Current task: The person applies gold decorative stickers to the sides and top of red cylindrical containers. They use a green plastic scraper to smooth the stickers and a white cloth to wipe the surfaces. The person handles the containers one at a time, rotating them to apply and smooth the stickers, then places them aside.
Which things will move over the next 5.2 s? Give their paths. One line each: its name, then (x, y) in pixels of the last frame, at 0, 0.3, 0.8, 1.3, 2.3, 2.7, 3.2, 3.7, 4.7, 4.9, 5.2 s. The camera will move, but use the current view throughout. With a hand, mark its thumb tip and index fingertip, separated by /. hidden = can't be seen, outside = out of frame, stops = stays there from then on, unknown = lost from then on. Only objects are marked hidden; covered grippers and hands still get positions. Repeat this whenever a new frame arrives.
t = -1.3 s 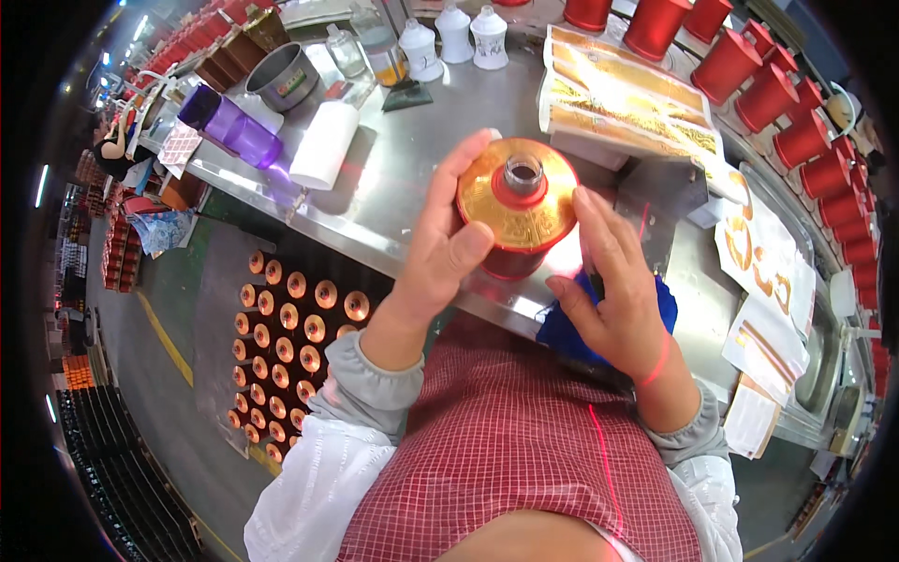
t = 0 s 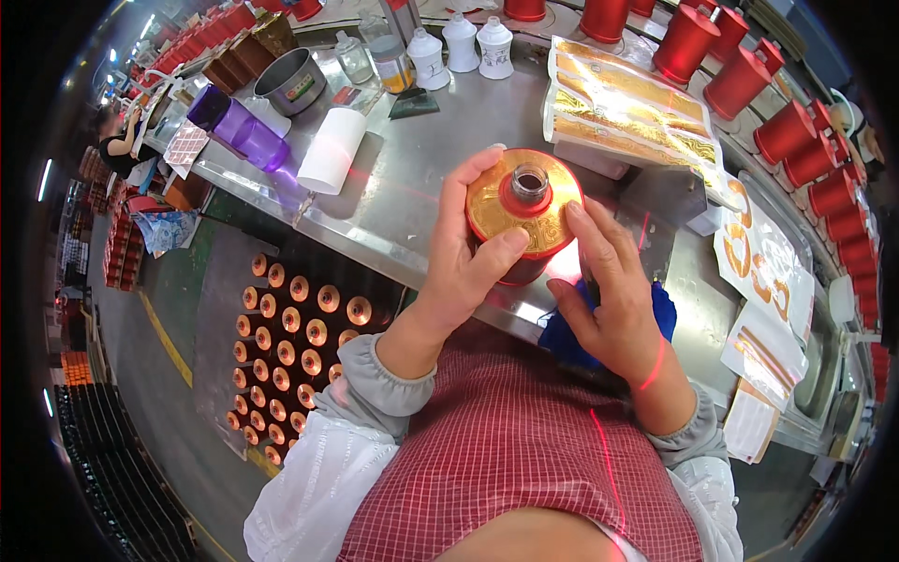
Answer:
red cylindrical bottle with gold top: (524, 214) (521, 213) (526, 219) (527, 217) (524, 219) (531, 223) (552, 244) (556, 245) (550, 234) (550, 236) (546, 244)
green plastic scraper: hidden hidden hidden hidden hidden (650, 210) (601, 191) (617, 193) (616, 142) (614, 143) (586, 189)
left hand: (522, 232)/(493, 153) (522, 228)/(493, 151) (503, 213)/(490, 157) (495, 170)/(508, 154) (548, 284)/(527, 243) (546, 288)/(458, 157) (549, 290)/(499, 156) (577, 302)/(515, 194) (550, 276)/(531, 179) (547, 278)/(529, 179) (543, 280)/(536, 181)
right hand: (561, 284)/(569, 210) (559, 281)/(571, 207) (544, 237)/(568, 170) (546, 234)/(566, 172) (581, 224)/(563, 182) (615, 219)/(625, 169) (611, 155)/(610, 129) (608, 176)/(615, 145) (591, 164)/(590, 130) stops

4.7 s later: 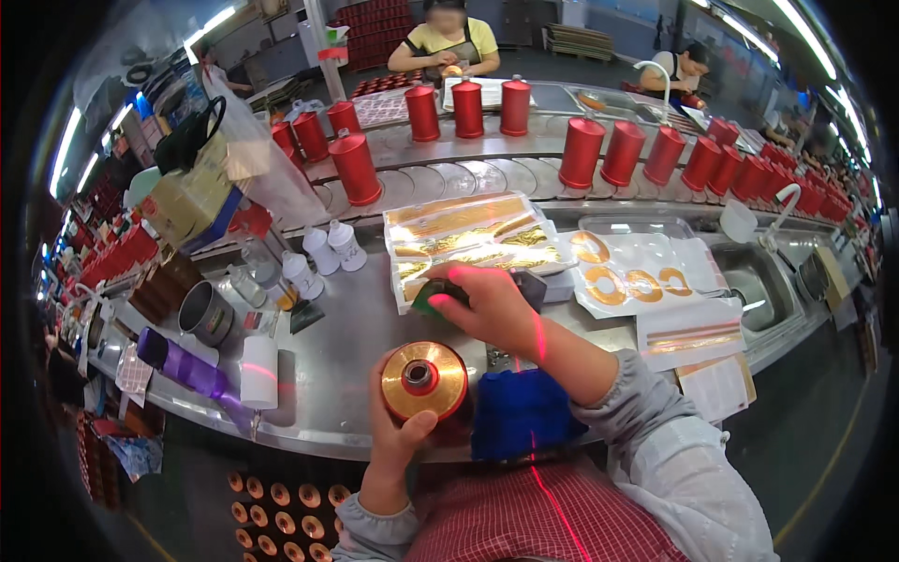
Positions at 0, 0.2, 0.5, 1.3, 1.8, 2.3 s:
green plastic scraper: (438, 296) (439, 296) (431, 343) (465, 336) stops
left hand: (432, 414)/(398, 352) (428, 417)/(397, 352) (424, 419)/(402, 351) (423, 422)/(391, 341) (444, 431)/(407, 415) (390, 385)/(385, 352)
right hand: (427, 323)/(418, 298) (428, 319)/(421, 292) (425, 326)/(417, 298) (455, 313)/(444, 296) (451, 322)/(444, 307) (458, 318)/(447, 305)

